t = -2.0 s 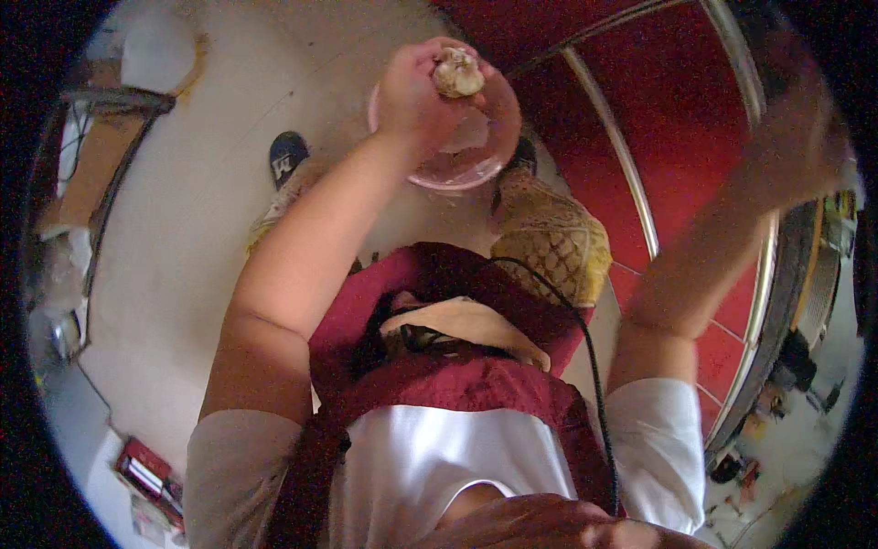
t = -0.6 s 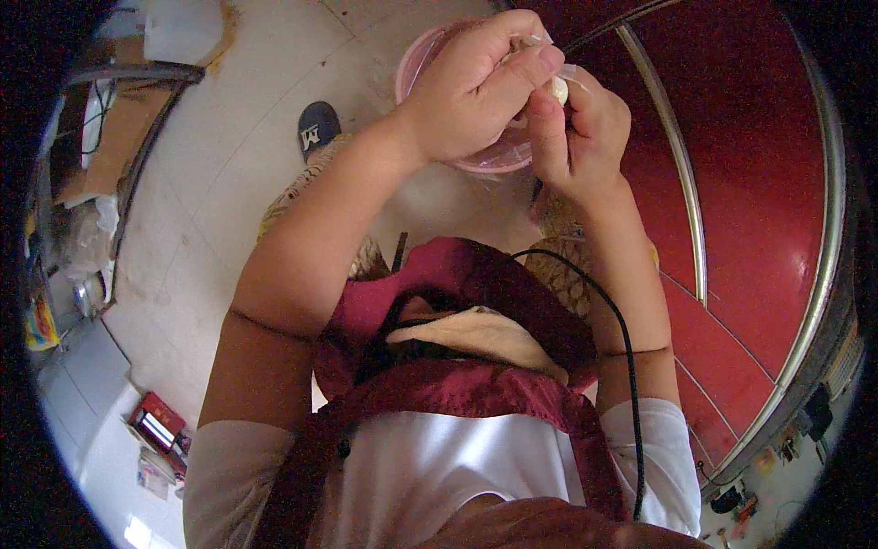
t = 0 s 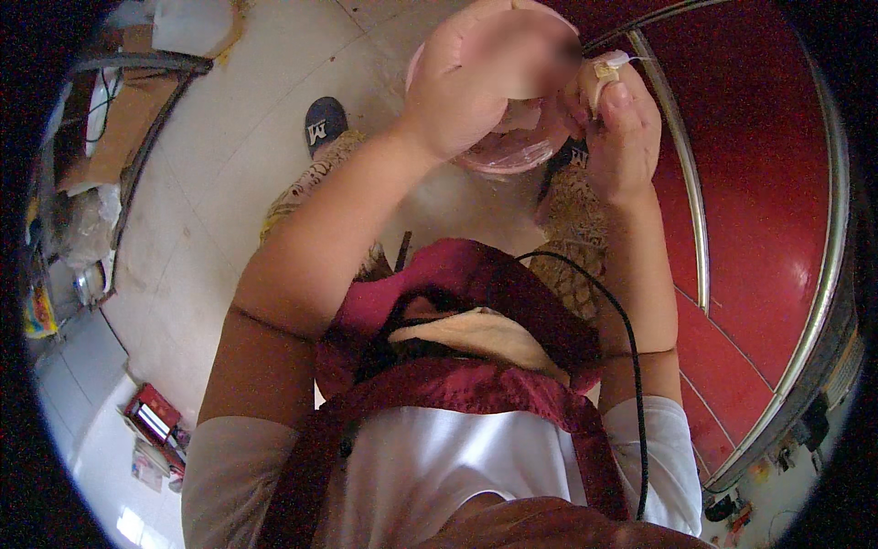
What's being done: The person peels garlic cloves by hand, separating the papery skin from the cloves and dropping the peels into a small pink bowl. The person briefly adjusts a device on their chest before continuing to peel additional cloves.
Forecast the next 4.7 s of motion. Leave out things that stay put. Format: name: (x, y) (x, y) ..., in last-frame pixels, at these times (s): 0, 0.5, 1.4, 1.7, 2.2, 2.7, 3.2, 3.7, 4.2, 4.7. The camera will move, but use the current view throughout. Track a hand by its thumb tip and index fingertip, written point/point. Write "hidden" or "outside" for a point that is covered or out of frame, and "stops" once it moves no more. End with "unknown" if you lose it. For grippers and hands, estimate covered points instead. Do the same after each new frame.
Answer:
garlic bulb: (536, 59) (532, 69) (515, 77) (515, 65) (516, 58) (487, 62) (500, 71) (497, 62) (495, 63) (483, 52)
garlic clove: (602, 81) (603, 80) (576, 69) (567, 61) (558, 60) (523, 38) (544, 50) (545, 65) (535, 41) (533, 41)
left hand: (545, 41)/(565, 48) (582, 90)/(600, 58) (558, 87)/(581, 47) (553, 85)/(565, 38) (553, 79)/(564, 40) (489, 21)/(515, 10) (511, 45)/(530, 37) (534, 89)/(549, 53) (517, 44)/(533, 26) (517, 54)/(525, 29)
right hand: (599, 86)/(561, 84) (627, 80)/(582, 70) (601, 80)/(604, 71) (595, 72)/(595, 64) (617, 66)/(608, 60) (539, 82)/(536, 79) (551, 65)/(554, 26) (568, 66)/(566, 59) (549, 62)/(540, 60) (554, 64)/(557, 48)

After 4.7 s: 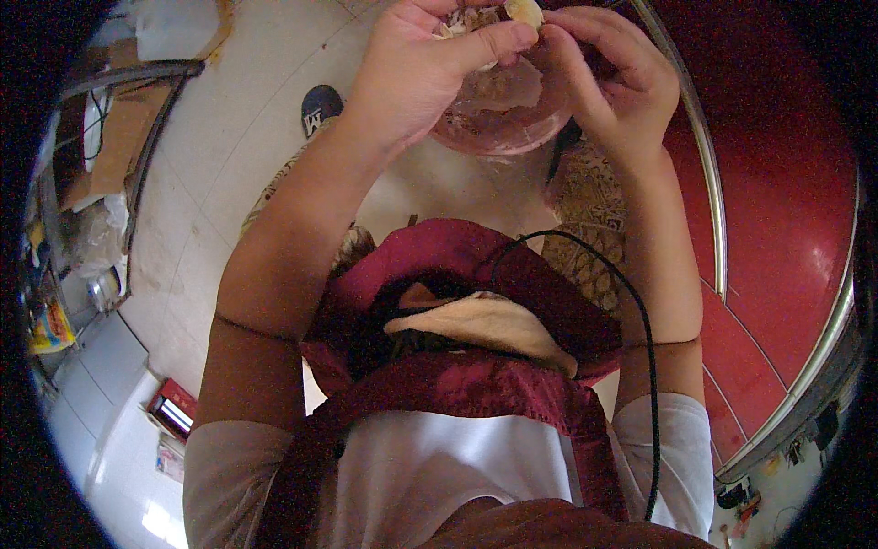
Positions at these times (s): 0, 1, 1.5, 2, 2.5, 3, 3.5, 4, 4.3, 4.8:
garlic bulb: (469, 30) (476, 38) (462, 31) (473, 27) (494, 28) (488, 22) (474, 29) (472, 46) (476, 48) (477, 28)
garlic clove: (524, 14) (517, 17) (503, 10) (539, 14) (553, 18) (544, 13) (545, 8) (550, 11) (549, 12) (545, 18)
left hand: (507, 30)/(514, 1) (502, 22)/outside (484, 3)/outside (508, 33)/outside (548, 46)/outside (535, 26)/outside (525, 16)/outside (521, 19)/outside (525, 22)/(541, 1) (540, 40)/(530, 5)
right hand: (549, 38)/(552, 20) (559, 31)/(556, 21) (552, 40)/(556, 38) (549, 41)/(544, 11) (563, 48)/(576, 20) (576, 38)/(573, 20) (561, 38)/(566, 17) (559, 35)/(565, 19) (563, 37)/(568, 23) (584, 34)/(591, 31)

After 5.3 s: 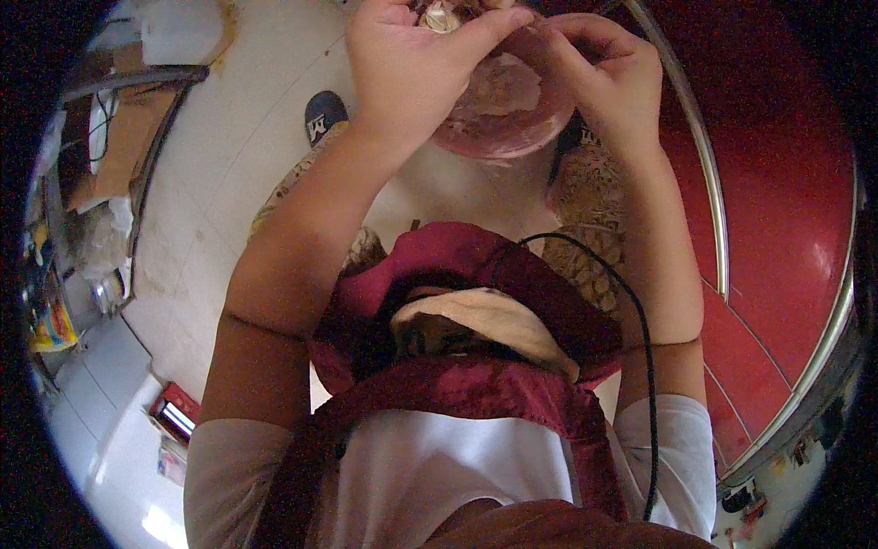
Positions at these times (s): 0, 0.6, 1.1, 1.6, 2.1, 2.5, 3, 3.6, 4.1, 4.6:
garlic bulb: (446, 15) (459, 36) (467, 48) (455, 23) (447, 20) (454, 24) (481, 37) (486, 57) hidden hidden
garlic clove: (528, 17) (517, 15) (523, 26) (511, 11) (514, 12) (516, 13) (538, 23) (545, 34) (550, 42) (550, 44)
left hand: (508, 16)/outside (503, 38)/(505, 12) (507, 37)/(512, 21) (514, 31)/outside (508, 18)/outside (518, 25)/outside (525, 43)/(536, 1) (534, 43)/(563, 11) (536, 46)/(570, 16) (532, 52)/(564, 21)
right hand: (547, 31)/(546, 33) (532, 43)/(536, 28) (542, 44)/(544, 42) (566, 36)/(562, 34) (552, 43)/(550, 40) (577, 38)/(564, 32) (560, 42)/(564, 22) (571, 43)/(570, 31) (573, 48)/(569, 42) (572, 47)/(570, 43)

